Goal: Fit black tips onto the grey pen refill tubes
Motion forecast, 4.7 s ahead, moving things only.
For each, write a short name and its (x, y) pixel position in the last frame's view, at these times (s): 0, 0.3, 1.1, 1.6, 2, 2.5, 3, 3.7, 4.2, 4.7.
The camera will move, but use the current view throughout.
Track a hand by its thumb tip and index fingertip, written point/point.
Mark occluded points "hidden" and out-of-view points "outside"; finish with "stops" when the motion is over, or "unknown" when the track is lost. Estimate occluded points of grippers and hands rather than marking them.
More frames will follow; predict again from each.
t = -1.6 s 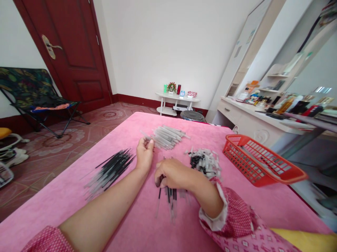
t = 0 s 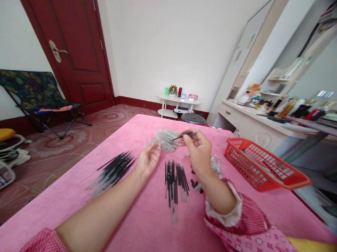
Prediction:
grey translucent pen tube: (153, 144) (156, 145) (156, 145) (157, 146) (160, 147) (161, 148) (162, 148) stops
small translucent pen tip: hidden hidden (188, 156) (188, 157) (180, 146) (177, 147) stops
left hand: (156, 145)/(155, 142) (157, 145)/(157, 143) (157, 145)/(156, 143) (158, 146)/(158, 144) (163, 146)/(162, 146) (164, 147)/(163, 147) stops
right hand: (185, 136)/(183, 134) (182, 139)/(181, 137) (193, 153)/(191, 153) (193, 156)/(192, 155) (181, 147)/(180, 146) (179, 148)/(177, 145) (178, 148)/(176, 146) (177, 146)/(178, 151) stops

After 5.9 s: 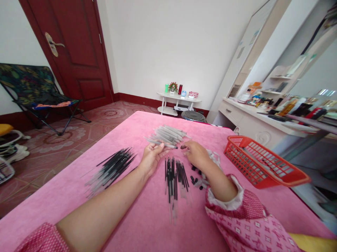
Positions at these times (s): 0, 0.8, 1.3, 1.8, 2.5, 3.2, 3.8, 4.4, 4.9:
grey translucent pen tube: (164, 146) (168, 143) (176, 143) (175, 145) (164, 143) (166, 144) (176, 144) (177, 147) (176, 147)
small black pen cap: hidden (189, 146) (188, 139) (183, 143) (179, 143) (187, 137) (187, 137) (185, 143) hidden
left hand: (165, 144)/(164, 143) (168, 145)/(172, 143) (172, 148)/(174, 146) (173, 148)/(174, 147) (174, 149)/(172, 145) (172, 150)/(170, 151) (174, 150)/(175, 157) (173, 151)/(174, 157) (171, 149)/(174, 155)
right hand: (186, 151)/(182, 149) (191, 147)/(191, 148) (188, 140)/(185, 135) (182, 146)/(179, 137) (178, 144)/(179, 143) (186, 138)/(187, 137) (187, 137)/(187, 137) (184, 143)/(184, 143) (180, 142)/(182, 145)

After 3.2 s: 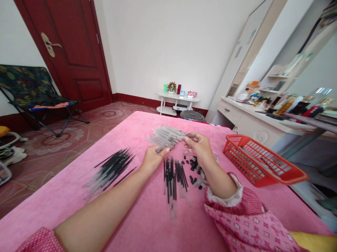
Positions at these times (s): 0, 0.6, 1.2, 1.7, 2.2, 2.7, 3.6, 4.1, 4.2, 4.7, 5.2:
grey translucent pen tube: (164, 144) (175, 144) (175, 147) (174, 147) (173, 144) hidden hidden hidden hidden hidden hidden
grey translucent pen tube: hidden hidden hidden hidden hidden hidden (155, 144) (157, 141) (156, 140) (153, 142) (148, 141)
bunch of black pen refills: (173, 178) (173, 178) (173, 178) (173, 178) (173, 178) (173, 178) (173, 178) (173, 178) (173, 178) (173, 177) (161, 177)
left hand: (171, 150)/(169, 151) (172, 150)/(173, 157) (171, 151)/(173, 157) (170, 149)/(173, 155) (153, 137)/(165, 140) (153, 138)/(165, 141) (144, 137)/(155, 141) (149, 137)/(156, 142) (155, 138)/(159, 143) stops
right hand: (184, 137)/(186, 136) (185, 137)/(186, 136) (182, 143)/(183, 143) (178, 141)/(180, 145) (174, 141)/(174, 142) unknown

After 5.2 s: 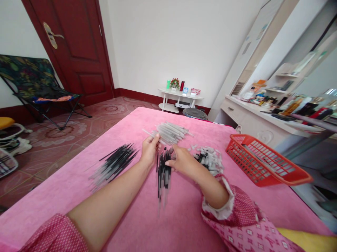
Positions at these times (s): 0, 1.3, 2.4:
left hand: (160, 134)/(161, 138) (155, 134)/(155, 134) (163, 137)/(161, 136)
right hand: (168, 162)/(170, 154) (181, 135)/(181, 132) (177, 139)/(177, 135)

